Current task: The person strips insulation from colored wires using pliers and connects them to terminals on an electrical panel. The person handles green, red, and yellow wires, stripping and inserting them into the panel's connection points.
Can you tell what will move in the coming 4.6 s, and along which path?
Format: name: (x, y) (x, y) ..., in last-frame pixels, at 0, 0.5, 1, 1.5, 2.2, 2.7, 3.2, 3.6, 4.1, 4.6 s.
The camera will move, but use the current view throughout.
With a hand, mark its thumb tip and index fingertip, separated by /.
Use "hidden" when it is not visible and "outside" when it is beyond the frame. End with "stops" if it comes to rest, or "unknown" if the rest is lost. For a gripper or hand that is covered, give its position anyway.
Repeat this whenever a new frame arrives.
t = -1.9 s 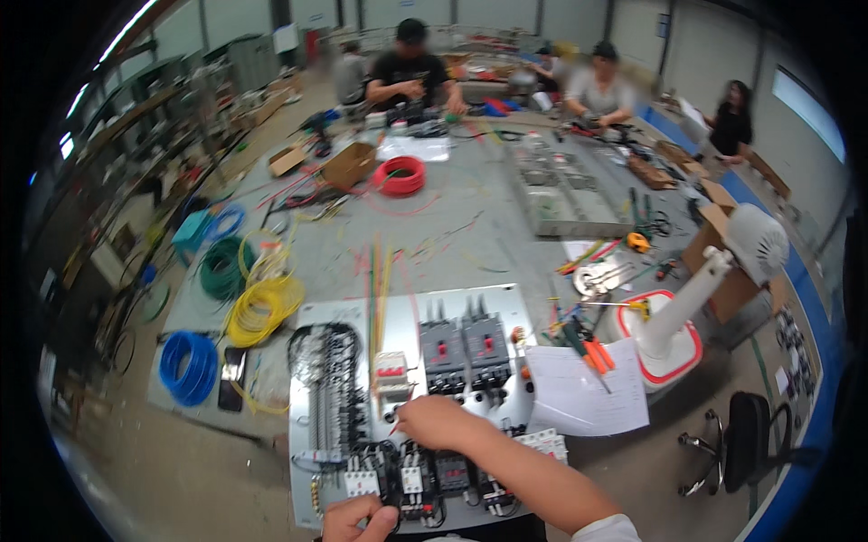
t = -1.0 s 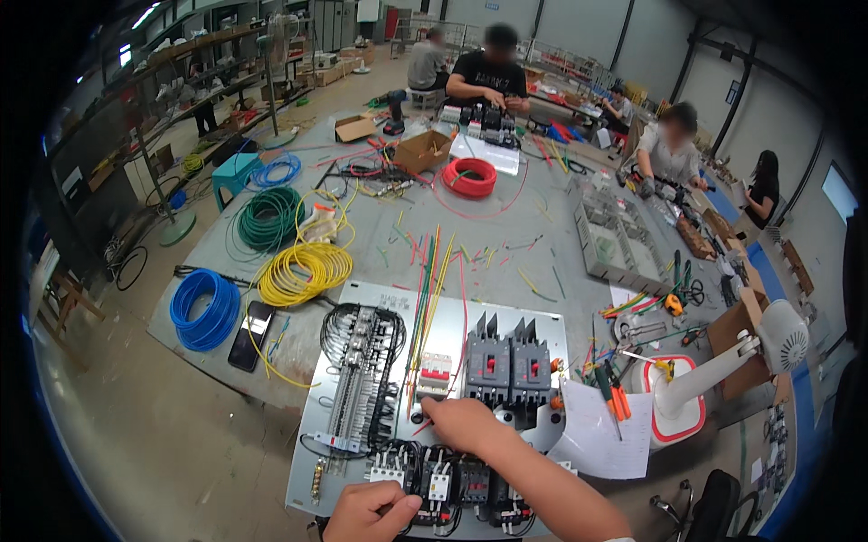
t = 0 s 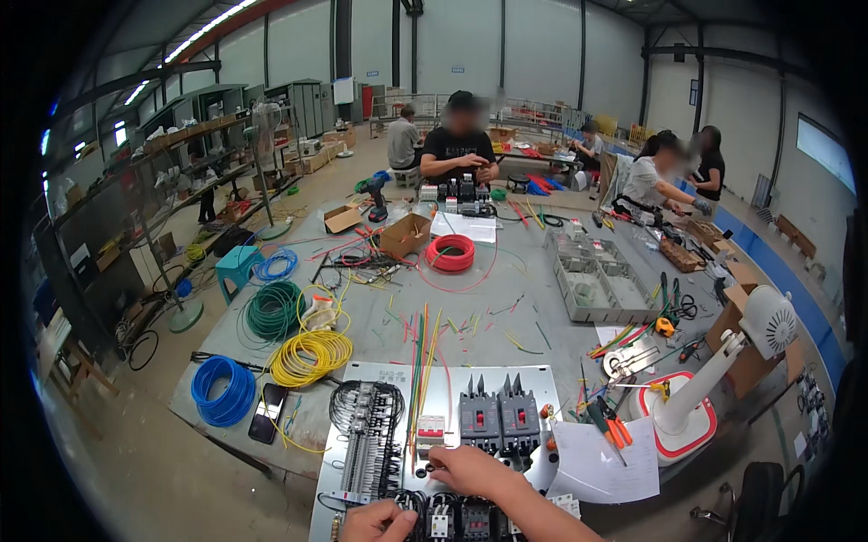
single red wire: (449, 406) (461, 393) (473, 408) (520, 418) (531, 428) (537, 423) (538, 435) (544, 452) (551, 436) (563, 442)
left hand: (418, 518)/(411, 537) (453, 492)/(448, 490) (459, 508)/(463, 515) (475, 525)/(466, 531) outside outside outside outside outside outside
right hand: (432, 474)/(438, 465) (452, 441)/(461, 437) (470, 481)/(478, 464) (474, 509)/(479, 501) (476, 533)/(481, 528) outside/(477, 539) outside/(491, 537) outside/(496, 536) outside/(495, 535) (510, 532)/(514, 524)

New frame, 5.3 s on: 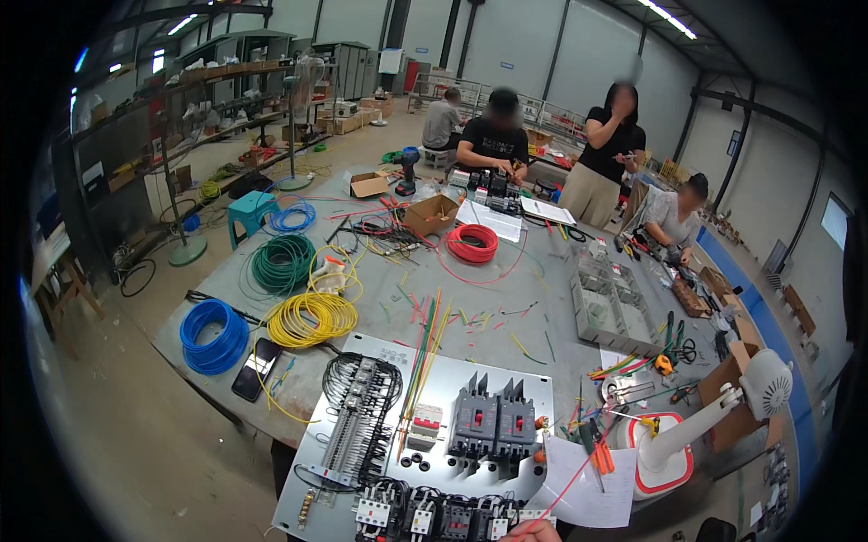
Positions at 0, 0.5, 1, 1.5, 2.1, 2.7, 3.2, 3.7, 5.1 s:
single red wire: (583, 469) (548, 511) (546, 493) (547, 503) (543, 518) (535, 501) (543, 512) (541, 512) (459, 448)
left hand: outside outside outside outside outside outside outside outside (460, 417)/(465, 447)
right hand: outside/(514, 534) (537, 513)/(546, 507) (573, 460)/(574, 456) (609, 432)/(607, 427) (627, 416)/(614, 423) (589, 481)/(571, 482) (598, 464)/(582, 468) (622, 423)/(609, 426) outside

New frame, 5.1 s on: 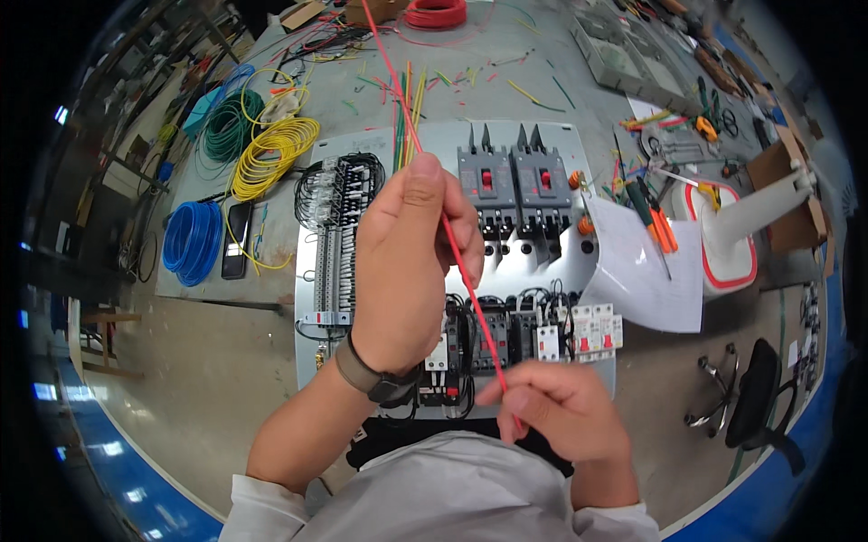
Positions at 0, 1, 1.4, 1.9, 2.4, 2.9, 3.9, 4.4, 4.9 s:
single red wire: (443, 217) (306, 237) (295, 247) (275, 269) (294, 269) (472, 279) (586, 318) (586, 334) (601, 328)
left hand: (420, 156)/(451, 211) (244, 170)/(299, 226) (214, 124)/(255, 159) (179, 102)/(213, 121) (173, 115)/(192, 139) (253, 199)/(282, 257) (436, 356)/(445, 336) (434, 378)/(455, 364) (433, 387)/(454, 373)
right hand: (509, 392)/(488, 405) (429, 458)/(474, 471) (454, 478)/(492, 487) (468, 496)/(498, 500) (538, 443)/(538, 444) (635, 293)/(608, 274) (594, 325)/(565, 308) (577, 352)/(558, 335) (568, 355)/(549, 336)

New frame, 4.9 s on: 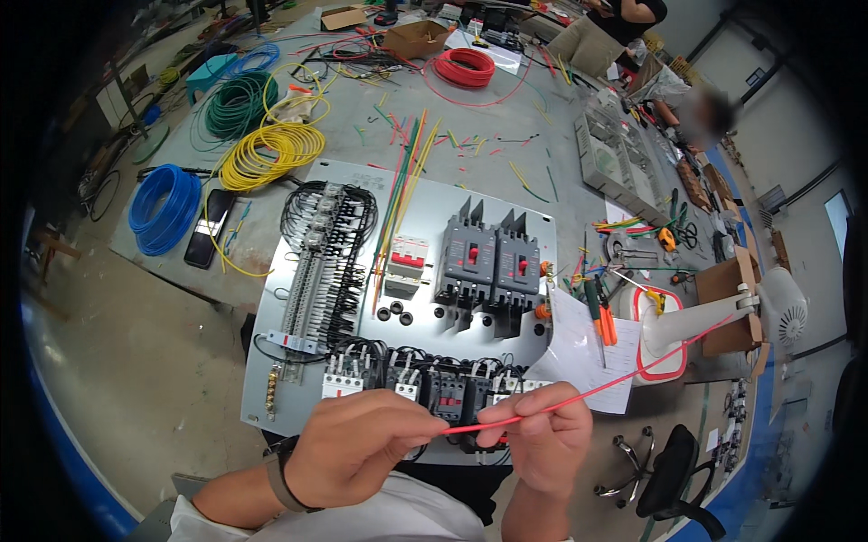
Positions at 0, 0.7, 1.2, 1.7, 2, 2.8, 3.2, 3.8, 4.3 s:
single red wire: (563, 404) (576, 393) (587, 377) (596, 378) (598, 366) (423, 411) (418, 427) (410, 432) (403, 429)
left hand: (415, 435)/(439, 425) (501, 491)/(462, 493) (493, 504)/(465, 506) (478, 530)/(449, 530) (437, 522)/(414, 518) (424, 424)/(446, 402) (418, 443)/(447, 416) (415, 444)/(438, 421) (418, 441)/(442, 409)
right hand: (533, 421)/(517, 405) (606, 367)/(580, 345) (622, 331)/(601, 304) (650, 279)/(631, 264) (668, 268)/(647, 256) (547, 392)/(526, 369) (544, 404)/(522, 387) (552, 396)/(536, 375) (606, 381)/(573, 368)

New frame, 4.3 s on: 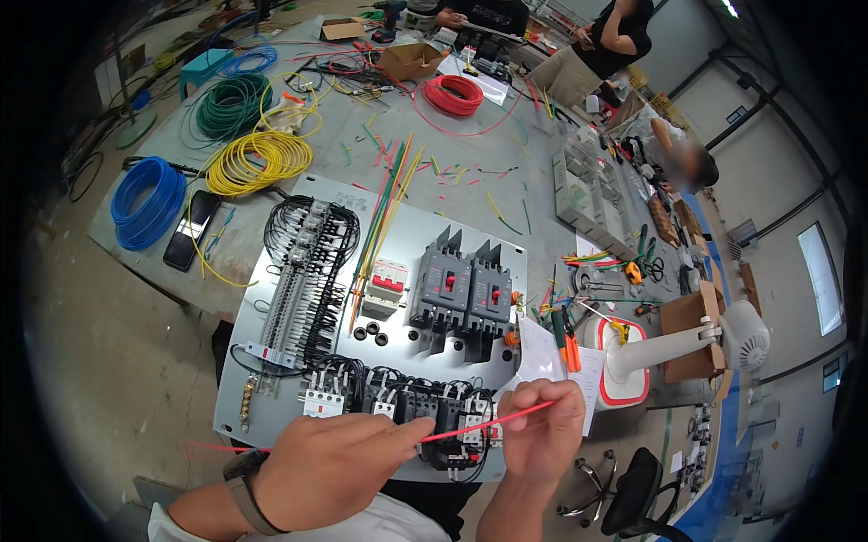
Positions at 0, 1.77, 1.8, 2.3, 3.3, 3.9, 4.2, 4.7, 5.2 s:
single red wire: (387, 444) (467, 406) (468, 405) (517, 312) (393, 229) hidden hidden hidden hidden
bundle of red, green and yellow wires: (381, 224) (381, 224) (381, 224) (381, 224) (381, 224) (392, 227) (398, 222) (354, 192) (482, 381)
left hand: (401, 456)/(425, 426) (322, 454)/(336, 431) (314, 453)/(327, 430) (296, 425)/(302, 409) (270, 428)/(276, 420) (273, 434)/(280, 424) (276, 437)/(284, 426) (259, 353)/(261, 312) (329, 365)/(314, 356)
right hand: (574, 403)/(544, 391) (647, 338)/(638, 323) (652, 336)/(643, 320) (560, 301)/(543, 291) (388, 211)/(402, 200) (390, 228)/(409, 213) (395, 203)/(394, 207) (417, 276)/(418, 277) (517, 404)/(530, 370)

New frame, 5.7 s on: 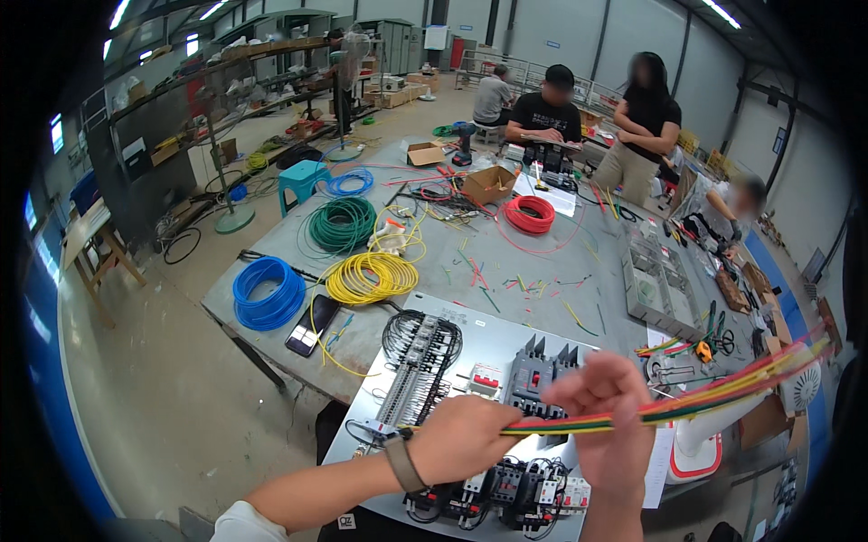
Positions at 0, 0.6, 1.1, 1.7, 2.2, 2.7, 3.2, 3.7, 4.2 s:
bundle of red, green and yellow wires: (604, 421) (591, 236) (543, 272) (534, 265) (415, 448) (458, 502) (440, 535) (442, 528) (443, 519)
left hand: (520, 435)/(510, 429) (394, 453)/(394, 443) (375, 473)/(375, 469) (388, 469)/(389, 465) (444, 471)/(436, 452) (407, 503)/(393, 497) (435, 538)/(434, 541) (440, 536)/(439, 537) (451, 516)/(437, 532)
right hand: (642, 385)/(590, 380) (597, 196)/(578, 252) (523, 264)/(524, 298) (510, 268)/(513, 312) (443, 458)/(454, 444) (511, 515)/(517, 503) (487, 534)/(477, 522) (441, 520)/(423, 515) (651, 428)/(654, 417)

